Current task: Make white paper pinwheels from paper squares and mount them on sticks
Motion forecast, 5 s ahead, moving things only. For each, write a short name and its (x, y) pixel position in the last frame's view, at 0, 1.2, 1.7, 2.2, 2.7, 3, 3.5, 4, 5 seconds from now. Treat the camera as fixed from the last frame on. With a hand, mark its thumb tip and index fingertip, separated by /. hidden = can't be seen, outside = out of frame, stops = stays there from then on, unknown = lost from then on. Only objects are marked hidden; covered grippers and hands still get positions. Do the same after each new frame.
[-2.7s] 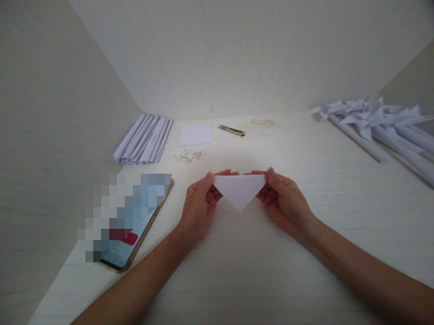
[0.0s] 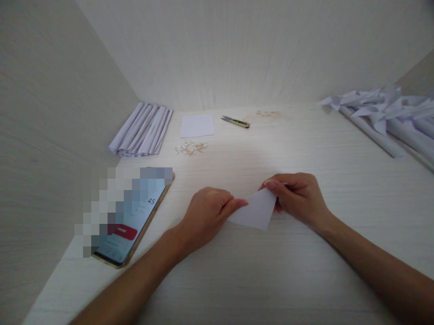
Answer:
white paper square: (256, 210) (250, 233) (246, 228) (256, 225) (252, 218) (249, 213) (267, 198) (246, 194) (205, 184)
left hand: (246, 199)/(223, 218) (249, 218)/(215, 220) (246, 212)/(215, 221) (251, 207)/(230, 221) (251, 201)/(243, 213) (249, 195)/(243, 208) (245, 195)/(239, 209) (220, 172)/(218, 184) (203, 162)/(200, 175)
right hand: (264, 183)/(269, 203) (257, 219)/(288, 223) (256, 217)/(285, 224) (255, 197)/(279, 208) (249, 192)/(261, 203) (253, 190)/(260, 208) (273, 176)/(276, 193) (265, 182)/(267, 195) (265, 189)/(270, 206)

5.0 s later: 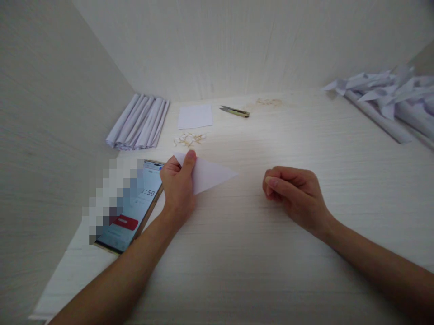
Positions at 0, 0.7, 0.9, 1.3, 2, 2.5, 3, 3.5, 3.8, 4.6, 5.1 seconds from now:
white paper square: (203, 174) (236, 195) (234, 201) (233, 202) (234, 192) (239, 180) (239, 181) (232, 186) (239, 181) (243, 185) (239, 183)
left hand: (201, 152)/(198, 165) (200, 151)/(208, 165) (215, 161)/(221, 178) (223, 170)/(222, 184) (227, 169)/(226, 183) (227, 170)/(225, 184) (231, 170)/(233, 170) (241, 187)/(240, 186) (244, 189)/(243, 188) (243, 182)/(241, 181) (231, 170)/(232, 173)
right hand: (264, 177)/(269, 194) (252, 193)/(268, 207) (248, 195)/(265, 209) (245, 201)/(260, 213) (247, 188)/(263, 203) (251, 179)/(265, 195) (251, 179)/(263, 195) (238, 201)/(242, 180) (235, 202)/(230, 179) (248, 179)/(246, 186) (241, 192)/(244, 194)

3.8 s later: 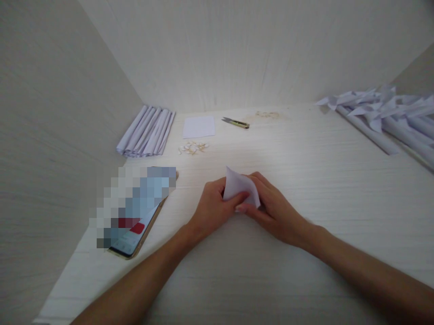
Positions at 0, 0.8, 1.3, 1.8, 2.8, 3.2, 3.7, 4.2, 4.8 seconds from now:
white paper square: (241, 188) (245, 191) (241, 189) (244, 182) (219, 167) (230, 177) (228, 177) (230, 178) (241, 194)
left hand: (245, 195)/(244, 194) (245, 189)/(242, 187) (234, 177)/(234, 180) (230, 173)/(228, 176) (206, 158)/(209, 158) (218, 165)/(218, 167) (217, 164)/(218, 166) (219, 165)/(220, 168) (235, 179)/(233, 184)
right hand: (237, 207)/(232, 185) (249, 186)/(247, 193) (243, 198)/(245, 199) (245, 191)/(243, 193) (253, 193)/(258, 199) (262, 183)/(267, 191) (260, 186)/(263, 190) (262, 184)/(267, 187) (262, 172)/(262, 173)

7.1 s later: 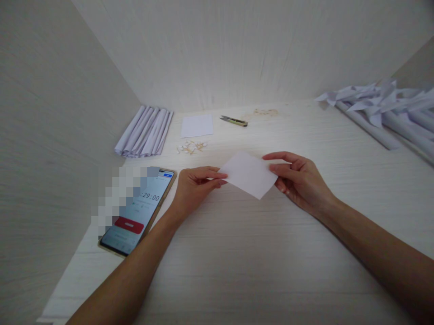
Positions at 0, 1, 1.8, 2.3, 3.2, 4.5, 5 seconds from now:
white paper square: (249, 173) (241, 159) (235, 178) (237, 177) (244, 169) (237, 165) (240, 167)
left hand: (227, 180)/(227, 175) (223, 170)/(222, 173) (232, 179)/(230, 181) (231, 173)/(230, 185) (240, 179)/(244, 189) (232, 178)/(229, 183) (232, 176)/(232, 178)
right hand: (268, 166)/(266, 161) (262, 162)/(264, 169) (250, 181)/(258, 184) (238, 197)/(242, 186) (245, 180)/(247, 180) (258, 167)/(262, 175) (251, 178)/(247, 175)

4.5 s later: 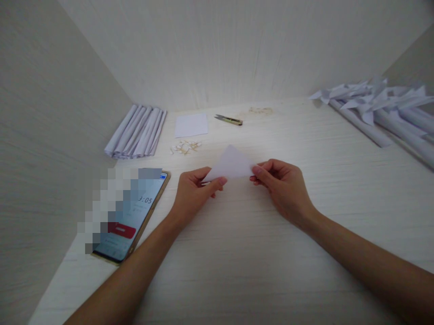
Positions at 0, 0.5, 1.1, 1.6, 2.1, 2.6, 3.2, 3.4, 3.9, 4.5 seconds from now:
white paper square: (231, 165) (234, 168) (229, 163) (228, 162) (230, 163) (233, 159) (219, 174) (219, 180) (240, 209) (253, 217)
left hand: (226, 179)/(223, 184) (225, 177)/(227, 179) (220, 171)/(223, 177) (217, 169)/(220, 174) (217, 169)/(217, 172) (205, 163)/(203, 166) (224, 172)/(226, 167) (226, 174)/(224, 166) (250, 214)/(253, 194) (260, 228)/(260, 191)
right hand: (252, 168)/(256, 175) (245, 179)/(241, 175) (250, 167)/(242, 174) (249, 171)/(248, 173) (249, 173)/(251, 173) (250, 172)/(252, 171) (232, 201)/(239, 207) (240, 186)/(247, 199) (245, 179)/(243, 176) (246, 182)/(248, 184)

